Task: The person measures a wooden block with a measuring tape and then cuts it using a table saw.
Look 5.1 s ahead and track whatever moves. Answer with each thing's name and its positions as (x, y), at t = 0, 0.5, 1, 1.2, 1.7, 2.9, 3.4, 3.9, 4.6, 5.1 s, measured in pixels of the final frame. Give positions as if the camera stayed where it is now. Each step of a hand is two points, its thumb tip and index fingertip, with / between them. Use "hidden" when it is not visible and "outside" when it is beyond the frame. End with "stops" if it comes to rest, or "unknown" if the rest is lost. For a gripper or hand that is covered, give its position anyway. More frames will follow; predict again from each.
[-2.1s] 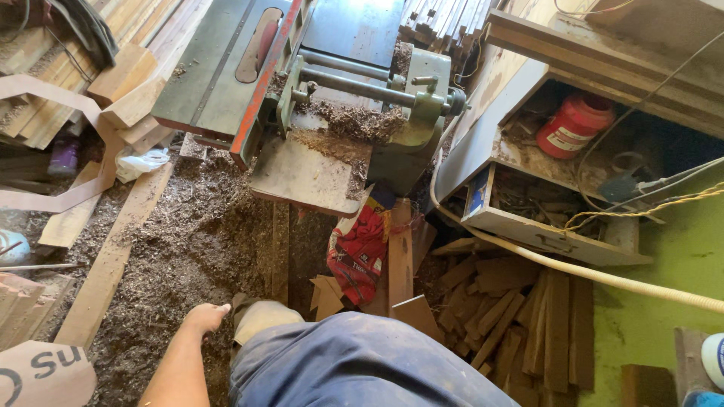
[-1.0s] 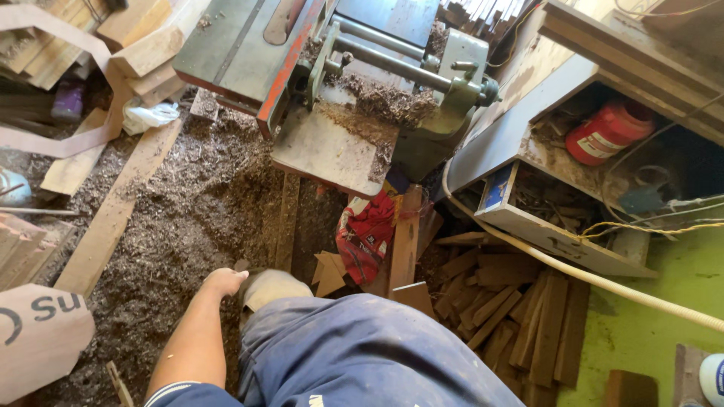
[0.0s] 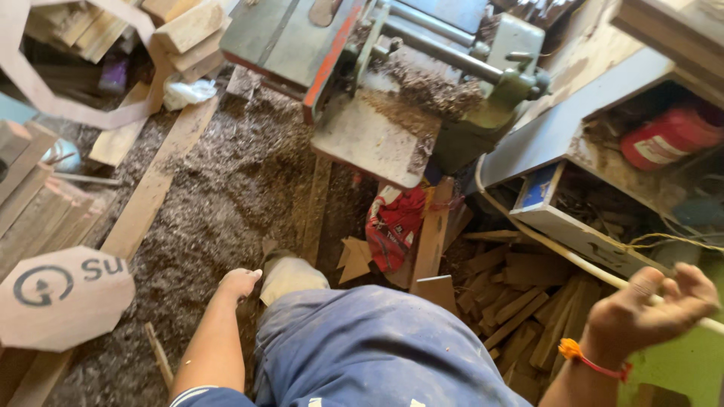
thick light wooden block: (192, 25) (192, 25) (192, 25) (192, 25) (192, 25) (181, 28) outside outside (247, 61) (281, 47)
left hand: (264, 269)/(254, 278) (223, 277)/(223, 286) (149, 275)/(157, 283) (111, 265)/(120, 267) (115, 183)/(122, 189) (166, 25)/(181, 48) outside outside outside/(218, 11) (248, 36)/(258, 19)
right hand: (648, 280)/(679, 270) (434, 175)/(460, 160) (203, 106)/(204, 75) (143, 80)/(132, 43) (119, 40)/(125, 30) (149, 124)/(160, 139) (129, 12)/(157, 14) (196, 52)/(183, 54) (233, 84)/(222, 69) (222, 51)/(260, 73)

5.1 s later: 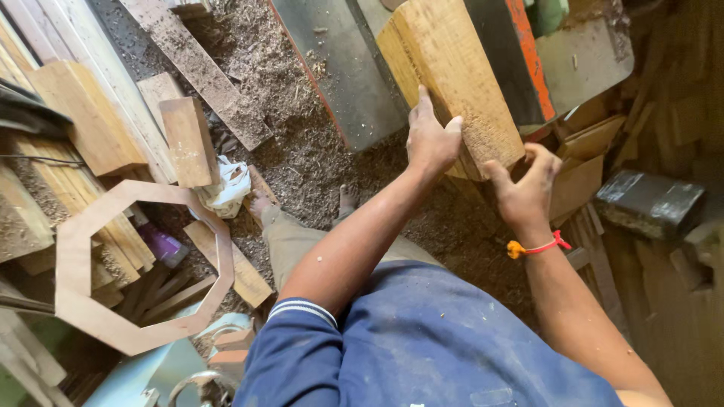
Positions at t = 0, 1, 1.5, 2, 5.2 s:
thick light wooden block: (450, 85) (461, 3) outside outside (409, 80)
left hand: (459, 119)/(416, 86) (487, 66)/(441, 37) (486, 60)/(446, 37) (486, 48)/(442, 29) outside
right hand: (485, 165)/(522, 141) (481, 74)/(502, 28) (471, 54)/(497, 2) (468, 46)/outside (430, 127)/(448, 86)

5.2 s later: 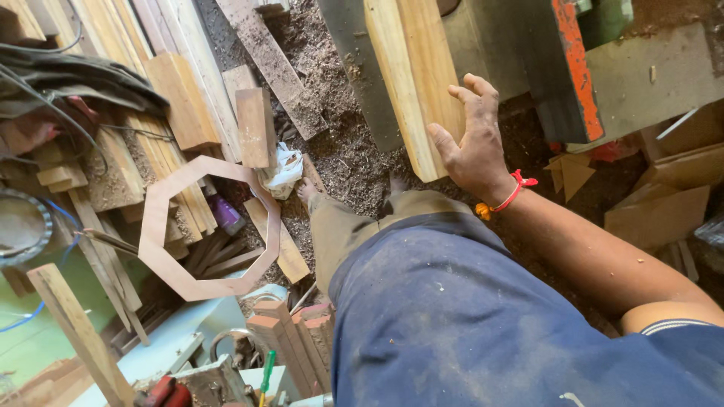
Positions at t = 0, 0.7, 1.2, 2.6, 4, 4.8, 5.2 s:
thick light wooden block: (416, 81) (425, 61) stops
measuring tape: hidden (373, 173) outside outside stops
left hand: (211, 385)/(213, 391) (380, 165)/(367, 146) (356, 10)/(361, 12) outside/(361, 1) outside (358, 2)/(360, 7) (357, 2)/(360, 7)
right hand: (434, 129)/(454, 89) (390, 170)/(386, 159) outside outside outside stops

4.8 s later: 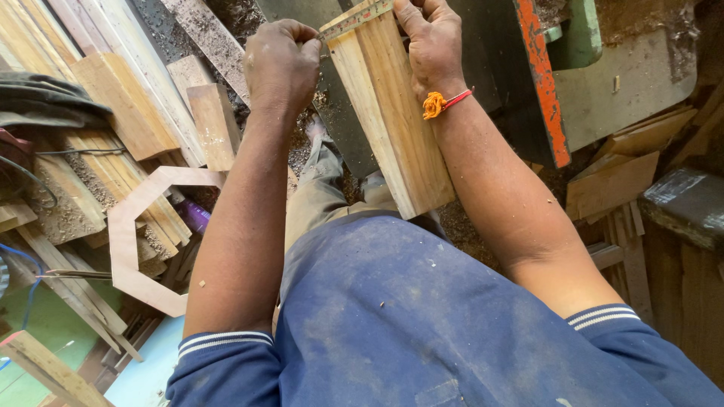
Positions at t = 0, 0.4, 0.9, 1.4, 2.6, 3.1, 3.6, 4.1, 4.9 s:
thick light wooden block: (387, 110) (388, 110) (388, 109) (388, 109) (398, 142) (383, 126) (430, 146) (452, 124) (511, 79)
measuring tape: (353, 21) (355, 20) (355, 22) (354, 21) (209, 394) hidden hidden hidden hidden
left hand: (314, 42)/(317, 46) (313, 41)/(317, 45) (313, 41)/(316, 44) (313, 42)/(316, 43) (218, 372)/outside (204, 384)/(195, 403) (393, 196)/(390, 175) (467, 192)/(410, 162) (505, 161)/(488, 150)
right hand: outside outside outside outside/(395, 0) (413, 127)/(450, 126) (401, 180)/(421, 121) (475, 198)/(466, 136) (451, 205)/(494, 152) (508, 153)/(538, 104)

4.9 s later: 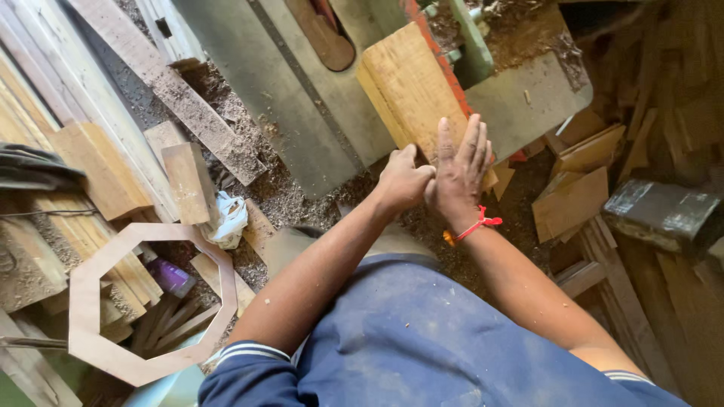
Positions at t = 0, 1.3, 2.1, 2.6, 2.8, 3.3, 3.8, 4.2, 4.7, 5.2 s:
thick light wooden block: (421, 102) (351, 37) (369, 36) (363, 20) (359, 19) (350, 6) outside outside (346, 15) (332, 16)
left hand: (431, 171)/(418, 165) (403, 126)/(379, 79) (437, 69)/(417, 25) (428, 56)/(414, 11) (426, 51)/(413, 8) (418, 34)/outside (411, 20)/outside (397, 31)/outside (264, 109)/(251, 90) (233, 140)/(221, 125)
right hand: (435, 166)/(446, 118) (385, 88)/(403, 36) (393, 106)/(432, 54) (388, 94)/(428, 46) (384, 91)/(425, 42) (377, 79)/(420, 30) (369, 63)/(411, 12) (369, 54)/outside (357, 55)/outside (347, 39)/outside

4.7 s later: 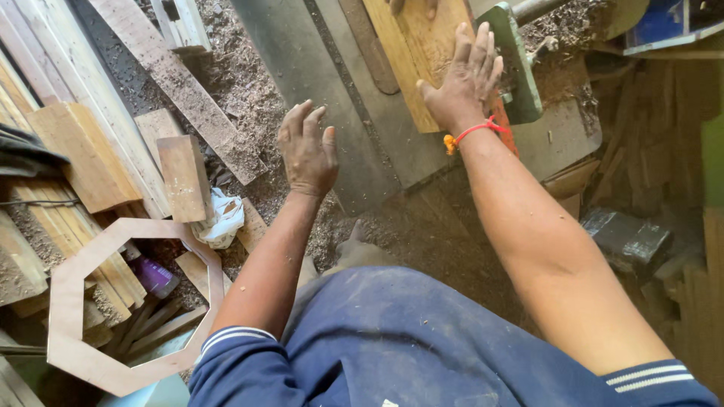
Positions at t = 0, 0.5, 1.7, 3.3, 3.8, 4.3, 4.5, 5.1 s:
thick light wooden block: (428, 51) (409, 49) (388, 18) outside outside outside outside outside
left hand: (331, 129)/(320, 109) (291, 154)/(279, 138) (320, 140)/(292, 129) (312, 139)/(297, 136) (309, 137)/(292, 133) (311, 137)/(294, 133) (309, 134)/(297, 129) (268, 235)/(261, 223)
right hand: (420, 85)/(467, 24) (412, 68)/(458, 1) (396, 24)/outside outside outside unknown

